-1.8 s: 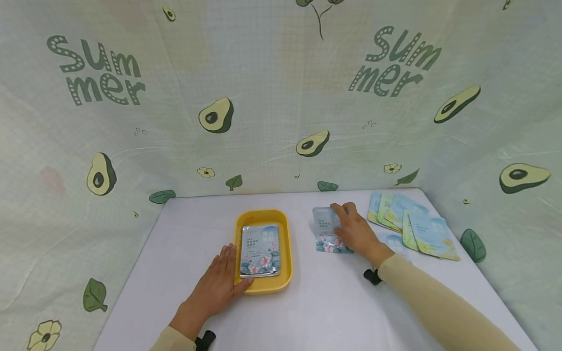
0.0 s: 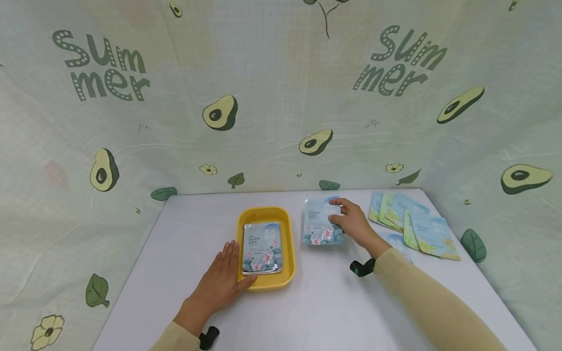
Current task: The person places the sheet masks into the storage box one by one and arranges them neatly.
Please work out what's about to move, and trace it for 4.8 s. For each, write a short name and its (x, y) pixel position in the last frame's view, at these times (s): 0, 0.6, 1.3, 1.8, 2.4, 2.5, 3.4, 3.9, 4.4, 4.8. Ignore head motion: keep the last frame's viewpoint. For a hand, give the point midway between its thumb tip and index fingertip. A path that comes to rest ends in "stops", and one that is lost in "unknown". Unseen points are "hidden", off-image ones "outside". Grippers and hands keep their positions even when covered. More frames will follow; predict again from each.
blue sheet mask packet with pink lotus: (323, 221) (283, 222) (260, 237) (258, 242) (260, 244) stops
blue sheet mask packet with pink lotus: (397, 250) (397, 250) (397, 250) (397, 250) (397, 250) (397, 250) (397, 250) (395, 257) (356, 249) (344, 246)
right hand: (332, 210) (293, 211) (266, 226) (264, 229) (273, 224) (278, 221) (384, 249) (399, 267) (357, 257) (342, 240)

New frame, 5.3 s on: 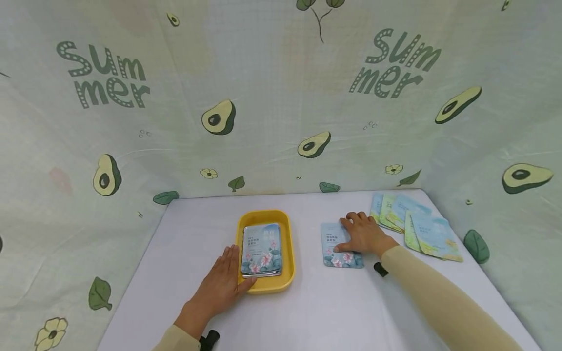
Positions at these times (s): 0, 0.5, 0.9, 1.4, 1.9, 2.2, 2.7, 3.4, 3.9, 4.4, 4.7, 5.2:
blue sheet mask packet with pink lotus: (342, 245) (342, 244) (343, 242) (345, 245) (346, 244) (346, 243) (340, 241) (328, 231) (305, 219) (284, 221) (274, 226) (261, 238)
right hand: (341, 237) (343, 236) (346, 235) (350, 235) (351, 233) (352, 230) (346, 234) (336, 222) (315, 210) (293, 213) (281, 217) (265, 228)

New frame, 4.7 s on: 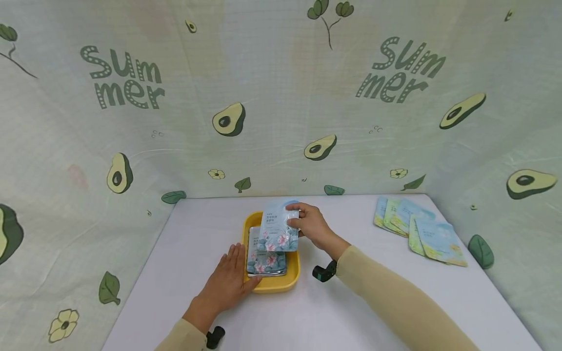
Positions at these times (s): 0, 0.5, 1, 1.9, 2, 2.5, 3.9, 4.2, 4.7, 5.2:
blue sheet mask packet with pink lotus: (279, 226) (266, 238) (264, 242) (265, 245) stops
blue sheet mask packet with yellow flowers: (440, 241) (440, 241) (440, 241) (440, 241) (440, 241) (440, 241) (431, 237) (392, 232) (352, 237) (344, 236)
right hand: (287, 217) (271, 228) (269, 234) (275, 233) (279, 232) (305, 221) (422, 248) (386, 247) (344, 253) (350, 232)

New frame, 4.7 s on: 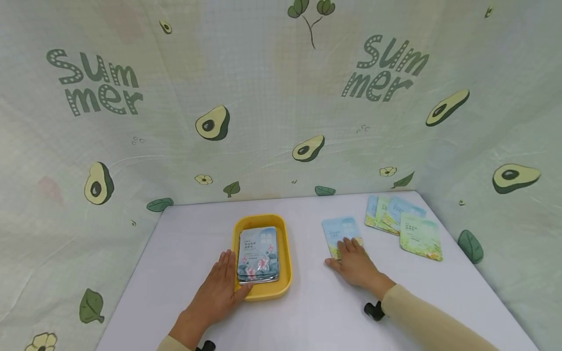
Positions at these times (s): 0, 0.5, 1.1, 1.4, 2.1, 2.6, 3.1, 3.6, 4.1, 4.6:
blue sheet mask packet with yellow flowers: (343, 239) (335, 238) (335, 239) (336, 240) (332, 241) (333, 242) (334, 240) (329, 240) (323, 237) (315, 234)
right hand: (337, 255) (341, 233) (342, 229) (340, 233) (339, 234) (340, 230) (340, 228) (341, 227) (337, 224) (329, 220)

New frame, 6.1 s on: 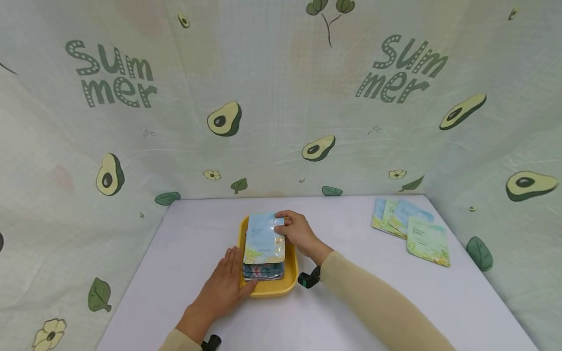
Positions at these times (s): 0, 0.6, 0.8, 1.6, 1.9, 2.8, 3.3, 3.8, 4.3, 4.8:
green sheet mask packet: (428, 241) (428, 241) (428, 241) (428, 241) (428, 241) (428, 241) (428, 241) (428, 241) (428, 239) (384, 247)
right hand: (274, 224) (267, 229) (267, 231) (276, 232) (274, 235) (304, 220) (366, 225) (409, 236) (415, 247) (370, 260)

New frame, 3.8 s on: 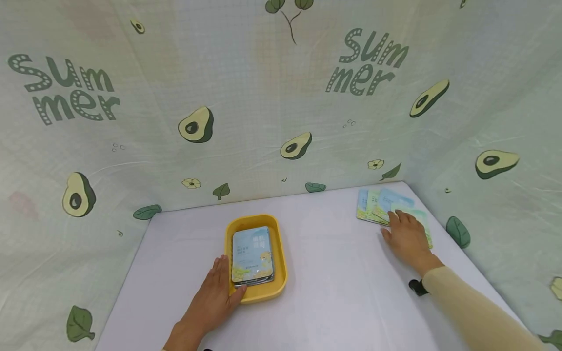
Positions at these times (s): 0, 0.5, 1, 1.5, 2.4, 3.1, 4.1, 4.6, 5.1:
green sheet mask packet: (411, 226) (409, 225) (369, 237) (340, 240) (340, 241) (340, 241) (336, 243) (333, 246) (331, 246)
right hand: (391, 223) (398, 233) (357, 252) (337, 235) (341, 233) (345, 235) (340, 225) (339, 231) (338, 234)

